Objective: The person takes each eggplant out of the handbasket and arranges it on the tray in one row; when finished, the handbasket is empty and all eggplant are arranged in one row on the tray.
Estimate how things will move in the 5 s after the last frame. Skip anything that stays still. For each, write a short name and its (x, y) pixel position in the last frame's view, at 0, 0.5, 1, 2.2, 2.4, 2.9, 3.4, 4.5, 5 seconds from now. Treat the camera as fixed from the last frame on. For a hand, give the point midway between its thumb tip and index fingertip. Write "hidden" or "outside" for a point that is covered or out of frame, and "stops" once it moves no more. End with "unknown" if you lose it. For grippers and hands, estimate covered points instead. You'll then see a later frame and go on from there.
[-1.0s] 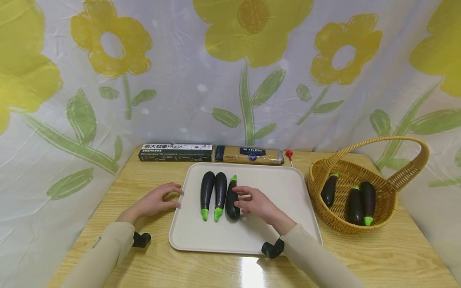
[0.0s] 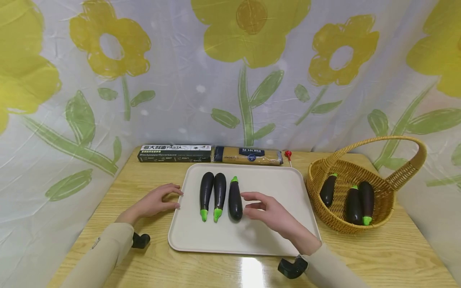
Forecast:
dark purple eggplant with green stem: (328, 190) (328, 190) (328, 190) (328, 190) (328, 190) (328, 192) (327, 192) (342, 186) (347, 195)
right hand: (237, 202) (288, 194) (341, 173) (328, 170) (326, 172) (321, 177) (318, 181) (329, 175) (335, 183)

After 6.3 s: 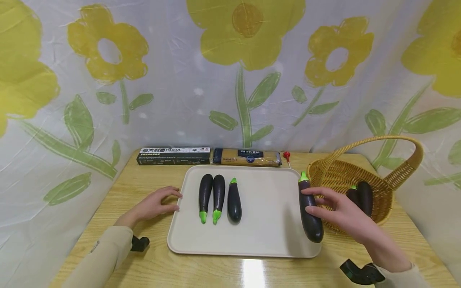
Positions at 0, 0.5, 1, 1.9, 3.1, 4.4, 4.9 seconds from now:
dark purple eggplant with green stem: (310, 209) (283, 206) (261, 201) (250, 199) stops
right hand: (299, 199) (272, 196) (250, 194) (239, 192) (239, 199) (249, 197) (281, 197)

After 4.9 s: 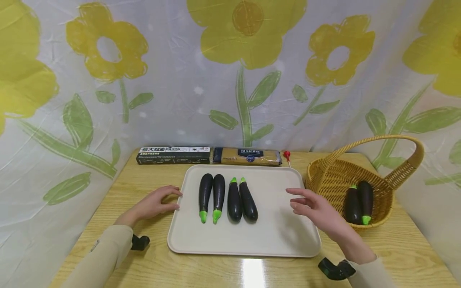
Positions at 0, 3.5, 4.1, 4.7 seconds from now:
dark purple eggplant with green stem: (366, 202) (358, 195) (358, 185) (351, 194)
right hand: (282, 196) (341, 186) (345, 174) (339, 180)

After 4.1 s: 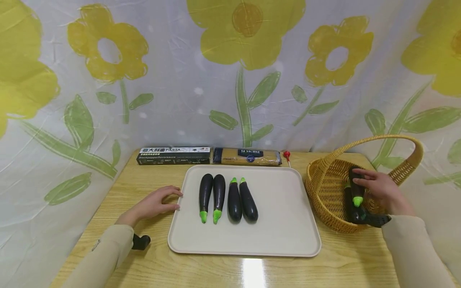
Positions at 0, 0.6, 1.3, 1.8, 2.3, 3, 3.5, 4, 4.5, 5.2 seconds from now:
dark purple eggplant with green stem: (357, 185) (350, 193) (334, 213) (301, 211) (277, 198) (261, 197) (258, 195) stops
right hand: (344, 173) (339, 180) (323, 198) (291, 198) (267, 190) (250, 189) (248, 187) (247, 188) (247, 188) (258, 189)

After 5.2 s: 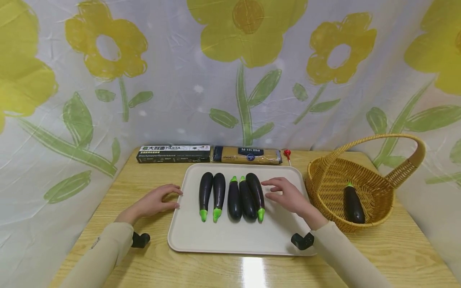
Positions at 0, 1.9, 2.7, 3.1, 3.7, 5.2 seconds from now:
dark purple eggplant with green stem: (353, 204) (353, 204) (351, 203) (347, 200) (349, 198) (344, 200)
right hand: (258, 188) (354, 168) (338, 183) (331, 185) stops

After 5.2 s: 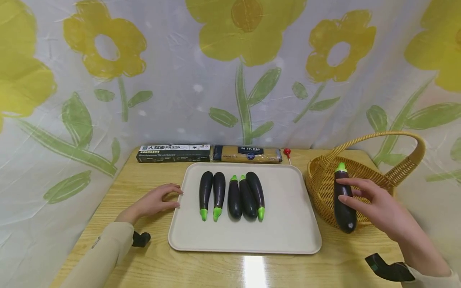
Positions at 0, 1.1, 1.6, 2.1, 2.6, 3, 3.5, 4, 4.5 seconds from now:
dark purple eggplant with green stem: (344, 199) (300, 201) (282, 198) (272, 196) stops
right hand: (332, 187) (288, 191) (270, 189) (261, 187) stops

